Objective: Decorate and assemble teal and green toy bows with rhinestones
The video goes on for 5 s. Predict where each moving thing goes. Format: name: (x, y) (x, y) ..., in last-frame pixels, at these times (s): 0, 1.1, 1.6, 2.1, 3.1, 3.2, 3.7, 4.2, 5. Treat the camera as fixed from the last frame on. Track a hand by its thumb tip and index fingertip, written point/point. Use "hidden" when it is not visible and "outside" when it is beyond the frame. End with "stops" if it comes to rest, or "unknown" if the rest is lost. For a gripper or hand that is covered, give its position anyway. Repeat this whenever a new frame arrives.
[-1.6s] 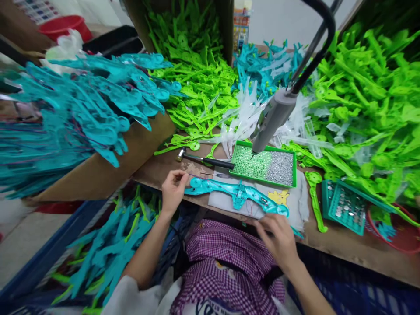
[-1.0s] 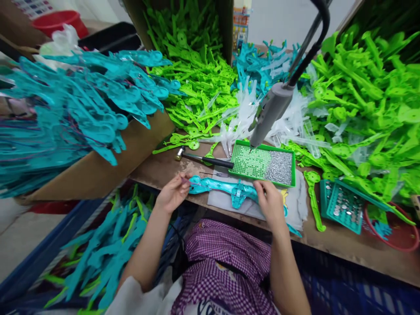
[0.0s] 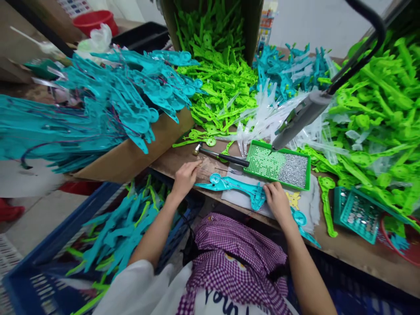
teal toy bow body: (256, 193) (266, 199) (266, 199) (266, 199) (269, 204) stops
green bow limb with round end: hidden hidden hidden hidden hidden hidden hidden (213, 122) (210, 137)
left hand: (198, 168)/(203, 162) (203, 180)/(205, 174) (202, 178)/(204, 173) (203, 177)/(205, 174) (208, 159)/(209, 158) (211, 152)/(212, 151) (194, 163)/(196, 159) (216, 135)/(212, 125) (199, 146)/(210, 152)
right hand: (265, 187)/(263, 188) (238, 220)/(242, 230) (284, 235)/(284, 247) (341, 196)/(345, 188) (264, 209)/(269, 192) (264, 208)/(268, 192) (263, 208)/(267, 192) (263, 208)/(267, 192) (230, 165)/(230, 156)

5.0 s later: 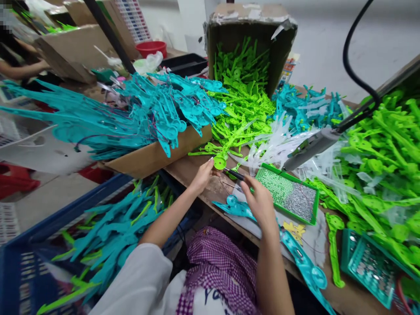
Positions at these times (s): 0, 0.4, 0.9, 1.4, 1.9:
green bow limb with round end: (225, 152) (252, 185) (240, 172) stops
left hand: (215, 159)/(222, 166) (228, 174)/(230, 174) (245, 139)/(247, 137) (238, 132)/(239, 129) (240, 134)/(239, 131)
right hand: (241, 182)/(241, 173) (246, 187)/(246, 186) (252, 201)/(249, 197) (253, 229)/(248, 224) (256, 228)/(251, 222)

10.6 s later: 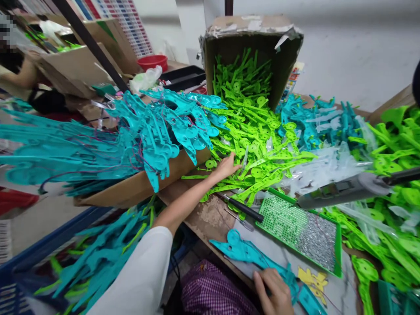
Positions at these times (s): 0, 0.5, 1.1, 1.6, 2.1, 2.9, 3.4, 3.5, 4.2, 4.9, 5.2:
teal toy bow body: (287, 278) (287, 278) (287, 278) (287, 278) (287, 278) (287, 278) (287, 278) (284, 280) (287, 289) stops
green bow limb with round end: hidden hidden hidden (250, 232) (278, 287) (268, 283) (241, 244) (229, 228) (224, 225) (224, 231) (219, 224)
left hand: (240, 167)/(237, 158) (219, 165)/(227, 161) (223, 164)/(229, 157) (232, 232)/(243, 218) (234, 208)/(240, 199) (238, 201)/(240, 188) (219, 251)/(224, 247) (216, 259)/(219, 243) (217, 255)/(220, 246) (224, 260)/(228, 257) (224, 259)/(227, 262)
right hand: (256, 278)/(256, 288) (258, 278)/(258, 288) (258, 253)/(253, 253) (263, 288)/(259, 277) outside/(302, 308) outside (257, 269)/(256, 257) (239, 261)/(239, 252) (235, 253)/(231, 232) (254, 256)/(252, 245) (209, 244)/(206, 231)

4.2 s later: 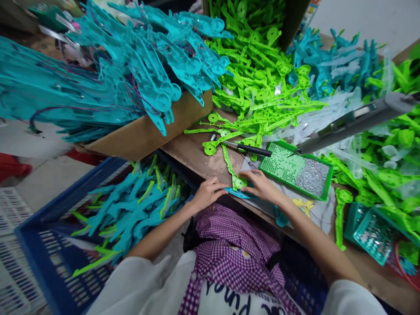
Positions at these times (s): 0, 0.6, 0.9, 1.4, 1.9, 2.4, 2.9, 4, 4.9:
left hand: (227, 192)/(229, 186) (236, 191)/(238, 190) (236, 190)/(237, 193) (237, 196)/(231, 199) (224, 160)/(230, 154) (223, 158)/(231, 155) (225, 160)/(229, 159) stops
right hand: (243, 190)/(238, 175) (263, 183)/(260, 179) (224, 176)/(218, 170) (232, 194)/(236, 200) (234, 157)/(232, 159) (229, 159)/(230, 162) (226, 160)/(229, 162) (224, 170)/(224, 167) (231, 174)/(234, 176)

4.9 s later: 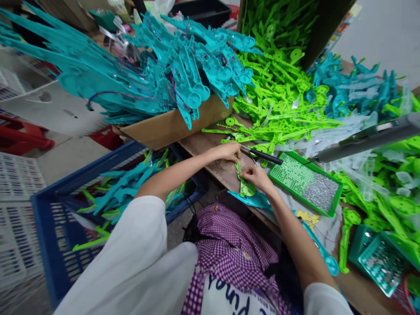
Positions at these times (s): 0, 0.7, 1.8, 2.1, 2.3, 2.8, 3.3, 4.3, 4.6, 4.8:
left hand: (238, 161)/(239, 160) (238, 161)/(239, 160) (237, 161)/(238, 159) (237, 161)/(239, 160) (237, 160)/(242, 160) (243, 180)/(245, 179) (243, 180)/(244, 179) (243, 178)/(246, 180) stops
right hand: (240, 174)/(243, 177) (239, 176)/(243, 178) (244, 176)/(244, 177) (245, 183)/(244, 183) (243, 186)/(242, 185) (242, 184)/(241, 184) (252, 190)/(248, 188) (254, 188)/(252, 186) (255, 195)/(248, 187) (256, 198)/(249, 187)

